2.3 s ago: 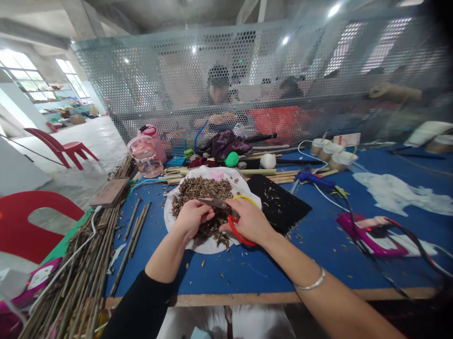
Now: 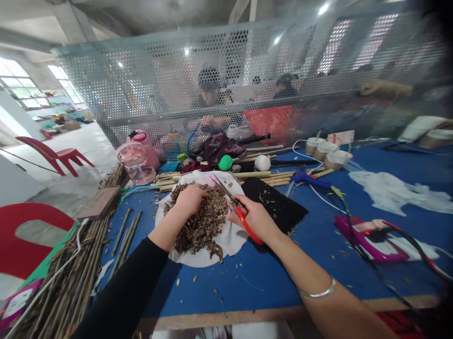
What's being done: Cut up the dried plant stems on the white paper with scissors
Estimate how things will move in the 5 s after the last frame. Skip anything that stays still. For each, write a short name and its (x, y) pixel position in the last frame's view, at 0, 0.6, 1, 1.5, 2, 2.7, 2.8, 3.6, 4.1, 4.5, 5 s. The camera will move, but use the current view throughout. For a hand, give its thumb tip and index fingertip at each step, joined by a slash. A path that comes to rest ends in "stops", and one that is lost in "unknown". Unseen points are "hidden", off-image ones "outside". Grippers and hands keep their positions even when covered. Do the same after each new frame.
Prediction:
red and yellow handled scissors: (237, 206) (230, 219) (223, 222) (223, 223) (223, 224) (238, 206) (239, 205) (225, 221) stops
left hand: (202, 199)/(209, 197) (199, 200)/(202, 207) (204, 213)/(208, 220) (203, 214)/(210, 216) (204, 211)/(205, 224) (221, 216)/(224, 217) (218, 218)/(221, 218) (205, 203)/(204, 209) (208, 205)/(209, 211) (206, 205)/(207, 211) (207, 208)/(211, 212)
right hand: (228, 215)/(231, 199) (219, 227)/(223, 207) (213, 239)/(215, 209) (211, 244)/(214, 209) (212, 239)/(214, 216) (229, 215)/(232, 200) (229, 214)/(232, 199) (214, 236)/(217, 208) (212, 238)/(215, 212) (212, 231)/(216, 219) (213, 239)/(216, 210)

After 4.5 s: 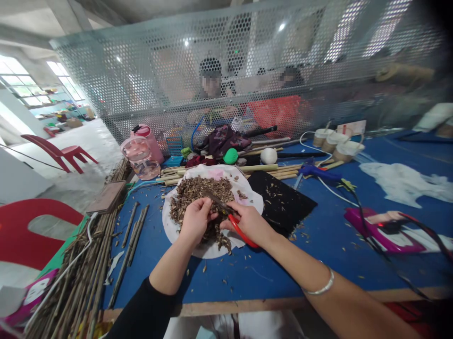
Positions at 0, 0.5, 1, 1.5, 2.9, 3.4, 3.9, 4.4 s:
red and yellow handled scissors: (231, 215) (232, 215) (230, 215) (230, 217) (243, 200) (230, 213) stops
left hand: (214, 198)/(214, 205) (214, 202)/(218, 205) (213, 203)/(218, 205) (211, 204)/(212, 216) (215, 192)/(217, 192) (205, 195)/(204, 193) (213, 204)/(215, 201) (208, 207)/(215, 203)
right hand: (220, 224)/(224, 212) (221, 232)/(223, 204) (221, 231)/(222, 203) (221, 228)/(225, 216) (235, 208)/(236, 195) (223, 224)/(225, 204) (219, 228)/(222, 204) (220, 227)/(224, 204)

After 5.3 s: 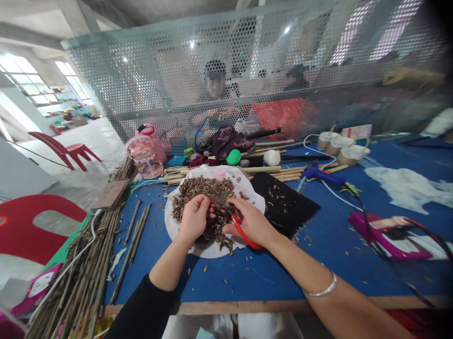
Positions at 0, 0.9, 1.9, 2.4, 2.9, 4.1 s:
right hand: (223, 228)/(225, 202) (222, 228)/(223, 215) (226, 218)/(229, 203) (227, 218)/(228, 203) (223, 233)/(224, 204) (226, 228)/(228, 215)

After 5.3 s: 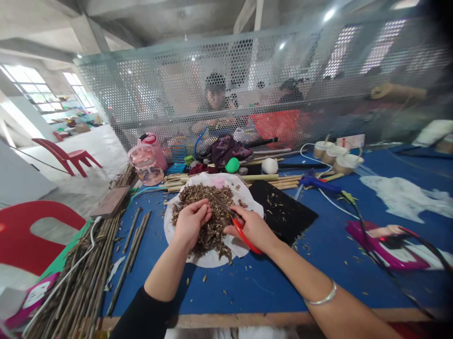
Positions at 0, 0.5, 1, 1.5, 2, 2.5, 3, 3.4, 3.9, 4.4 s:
red and yellow handled scissors: (235, 219) (230, 223) (231, 225) (231, 227) (251, 205) (250, 205) (242, 216) (229, 223) stops
left hand: (209, 205)/(209, 201) (213, 207)/(210, 205) (217, 212)/(205, 209) (215, 213)/(202, 215) (219, 205)/(221, 205) (225, 207)/(229, 210) (207, 199)/(208, 196) (206, 202)/(205, 200) (212, 206)/(209, 205) (209, 207)/(207, 205)
right hand: (225, 229)/(228, 211) (222, 238)/(223, 212) (222, 244)/(221, 215) (222, 240)/(224, 226) (240, 209)/(242, 198) (240, 210)/(241, 199) (232, 219)/(234, 206) (221, 238)/(225, 213) (220, 237)/(223, 213) (219, 234)/(221, 218)

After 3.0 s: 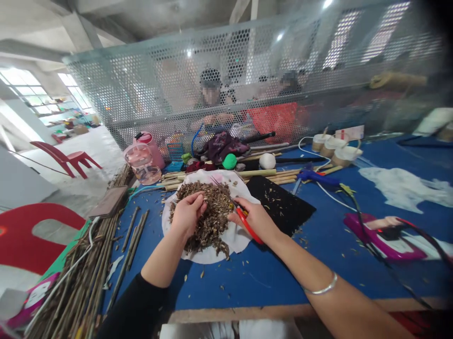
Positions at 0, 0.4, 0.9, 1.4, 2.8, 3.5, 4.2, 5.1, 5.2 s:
red and yellow handled scissors: (239, 212) (226, 220) (226, 222) (225, 222) (227, 218) (229, 220) (229, 220) (231, 217) (231, 216)
left hand: (203, 196)/(204, 193) (202, 200)/(201, 197) (208, 204)/(205, 202) (205, 204)/(203, 202) (208, 209)/(204, 200) (207, 208)/(205, 203) (204, 204)/(206, 203) (205, 205)/(205, 199) (202, 202)/(205, 200)
right hand: (228, 215)/(230, 203) (217, 235)/(221, 210) (216, 234)/(220, 210) (216, 231)/(218, 214) (218, 231)/(222, 208) (222, 227)/(223, 212) (219, 233)/(221, 210) (222, 226)/(225, 205) (222, 226)/(224, 205)

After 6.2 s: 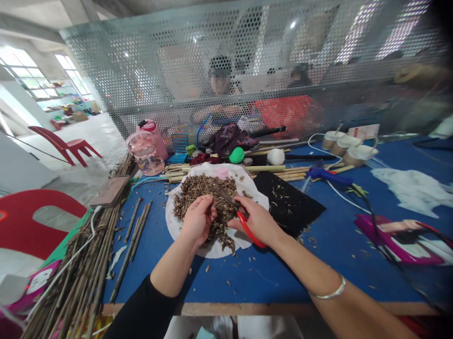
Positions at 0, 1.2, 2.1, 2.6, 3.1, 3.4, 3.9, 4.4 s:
left hand: (214, 196)/(212, 198) (208, 200)/(212, 190) (214, 213)/(214, 217) (217, 202)/(220, 202) (223, 208)/(223, 211) (220, 207)/(216, 215) (197, 207)/(201, 204) (199, 208)/(204, 205)
right hand: (229, 221)/(231, 200) (229, 219)/(233, 199) (230, 219)/(233, 200) (226, 236)/(227, 205) (227, 238)/(226, 211) (227, 234)/(227, 217) (233, 217)/(235, 200) (231, 219)/(233, 202)

